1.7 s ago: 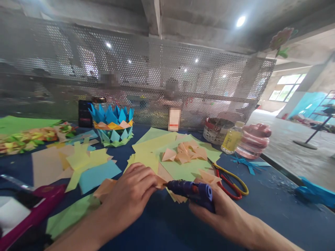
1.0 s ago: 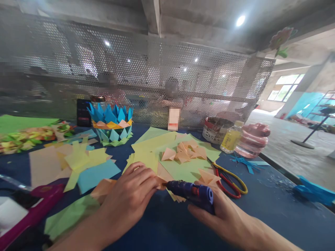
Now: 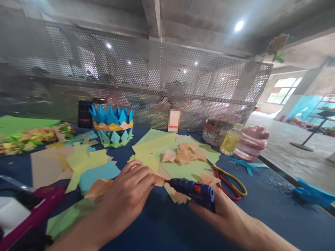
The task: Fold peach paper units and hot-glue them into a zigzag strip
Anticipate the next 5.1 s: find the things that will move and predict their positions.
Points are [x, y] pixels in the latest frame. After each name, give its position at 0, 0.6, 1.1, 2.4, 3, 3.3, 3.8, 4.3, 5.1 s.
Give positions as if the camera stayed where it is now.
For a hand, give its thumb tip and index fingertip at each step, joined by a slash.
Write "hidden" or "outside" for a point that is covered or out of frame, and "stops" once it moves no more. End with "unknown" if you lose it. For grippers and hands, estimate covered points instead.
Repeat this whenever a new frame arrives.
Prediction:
dark blue hot glue gun: [196, 191] [195, 218] [188, 247] [179, 247] stops
peach paper zigzag strip: [108, 187] [101, 184] [103, 185] [106, 190] [106, 190] [107, 190] [107, 190] [106, 191] [103, 191]
folded peach paper unit: [209, 179] [209, 179] [209, 179] [184, 178] [179, 182] [179, 181] [170, 193] [173, 189] [183, 176]
left hand: [155, 179]/[159, 185] [150, 173]/[155, 177] [151, 176]/[154, 182] [156, 180]/[153, 187] [158, 183]/[158, 186] [157, 183]/[159, 187] [156, 182]/[157, 186] [156, 180]/[153, 186] [155, 179]/[153, 185]
right hand: [191, 204]/[183, 187] [199, 226]/[196, 213] outside/[195, 246] [187, 180]/[188, 174] [184, 192]/[176, 178] [178, 204]/[177, 176] [186, 188]/[181, 172] [178, 184]/[175, 177] [186, 176]/[185, 171]

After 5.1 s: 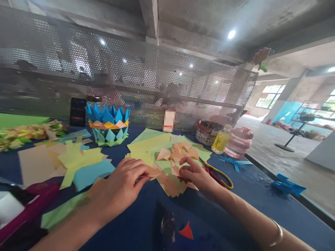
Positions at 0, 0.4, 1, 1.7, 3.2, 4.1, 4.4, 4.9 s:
folded peach paper unit: [177, 171] [180, 167] [178, 162] [174, 171] [185, 168] [181, 170] [180, 163] [182, 164]
right hand: [179, 171]/[179, 167] [177, 176]/[179, 169] [180, 161]/[181, 169] [181, 171]/[184, 172] [181, 169]/[180, 176] [182, 160]/[182, 168] [179, 166]/[182, 168] [181, 166]/[181, 163]

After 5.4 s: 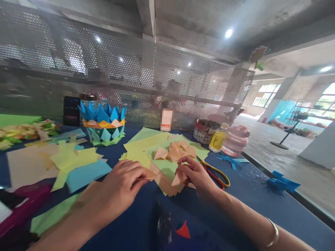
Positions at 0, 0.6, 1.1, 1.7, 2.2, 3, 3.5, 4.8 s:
folded peach paper unit: [178, 178] [171, 168] [174, 164] [174, 164] [167, 176] [168, 172] [173, 170] [169, 170]
left hand: [149, 176]/[148, 180] [148, 177]/[147, 182] [148, 176]/[147, 181] [148, 176]/[148, 180] [151, 179]/[151, 183] [152, 182]/[149, 187] [152, 182]/[147, 187] [152, 179]/[150, 183]
right hand: [177, 165]/[179, 164] [175, 171]/[173, 165] [176, 169]/[176, 168] [175, 165]/[176, 163] [169, 176]/[169, 180] [171, 170]/[173, 183] [176, 170]/[177, 176] [168, 173]/[167, 176]

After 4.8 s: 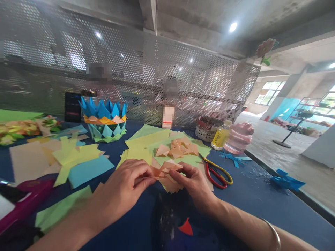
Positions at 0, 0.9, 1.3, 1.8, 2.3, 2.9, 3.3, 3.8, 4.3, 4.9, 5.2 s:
peach paper zigzag strip: [100, 188] [101, 185] [100, 184] [102, 182] [104, 181] [103, 182] [103, 182] [104, 181] [104, 184] [110, 179] [111, 181]
folded peach paper unit: [171, 167] [171, 176] [170, 177] [168, 180] [163, 181] [162, 182] [160, 184] [161, 183] [166, 182] [164, 189] [164, 185]
left hand: [154, 176]/[151, 180] [154, 176]/[150, 182] [155, 177]/[153, 183] [154, 177]/[151, 184] [154, 178]/[153, 187] [154, 179]/[152, 185] [152, 179]/[151, 185] [154, 178]/[152, 185] [156, 180]/[162, 170] [154, 182]/[155, 193] [155, 180]/[159, 185]
right hand: [170, 170]/[169, 173] [163, 179]/[168, 184] [163, 183]/[172, 186] [165, 184]/[173, 189] [164, 180]/[159, 177] [163, 180]/[164, 183] [163, 181]/[165, 187] [161, 184]/[163, 185] [164, 182]/[163, 187] [161, 188]/[162, 197] [161, 188]/[159, 190]

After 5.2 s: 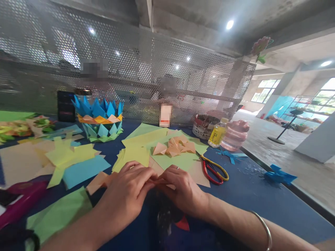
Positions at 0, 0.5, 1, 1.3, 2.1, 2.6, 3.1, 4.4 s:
dark blue hot glue gun: [169, 227] [169, 227] [171, 226] [191, 207] [189, 167] [189, 168] [190, 162] [178, 170]
peach paper zigzag strip: [107, 180] [104, 179] [100, 181] [99, 180] [93, 184] [96, 181] [111, 175] [135, 166]
folded peach paper unit: [160, 183] [160, 177] [155, 172] [153, 169] [151, 170] [152, 173] [162, 184] [172, 202]
left hand: [151, 178]/[156, 183] [151, 174]/[149, 180] [147, 170]/[147, 175] [143, 168]/[156, 164] [148, 165]/[149, 172] [150, 169]/[153, 175] [155, 178]/[165, 184] [162, 191]/[170, 204]
right hand: [158, 186]/[156, 187] [177, 178]/[174, 177] [197, 240]/[175, 211] [208, 217]/[187, 201] [182, 181]/[182, 180] [182, 182]/[180, 181] [177, 179]/[182, 178] [173, 197]/[173, 186]

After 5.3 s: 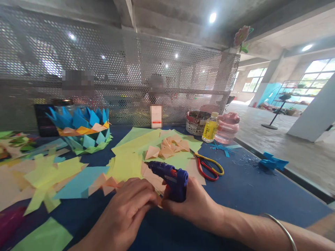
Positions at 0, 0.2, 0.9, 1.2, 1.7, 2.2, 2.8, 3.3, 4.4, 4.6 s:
dark blue hot glue gun: [172, 178] [173, 177] [178, 169] [182, 170] [175, 184] [174, 185] [174, 187] [174, 186] [160, 220] [156, 224]
peach paper zigzag strip: [111, 184] [107, 194] [99, 184] [91, 182] [85, 182] [87, 182] [85, 182] [84, 182] [74, 182] [72, 183]
folded peach paper unit: hidden hidden [153, 190] [144, 180] [139, 176] [141, 178] [141, 177] [141, 177] [133, 170] [134, 170]
left hand: [149, 196]/[156, 208] [152, 198]/[159, 208] [140, 186]/[151, 194] [131, 178]/[142, 183] [128, 173]/[139, 177] [130, 176]/[142, 180] [129, 176]/[142, 179] [128, 176]/[141, 178] [123, 169]/[134, 172] [124, 169]/[135, 172]
right hand: [163, 202]/[163, 192] [164, 200]/[165, 191] [171, 181]/[171, 182] [175, 180]/[174, 177] [173, 194]/[174, 196] unknown

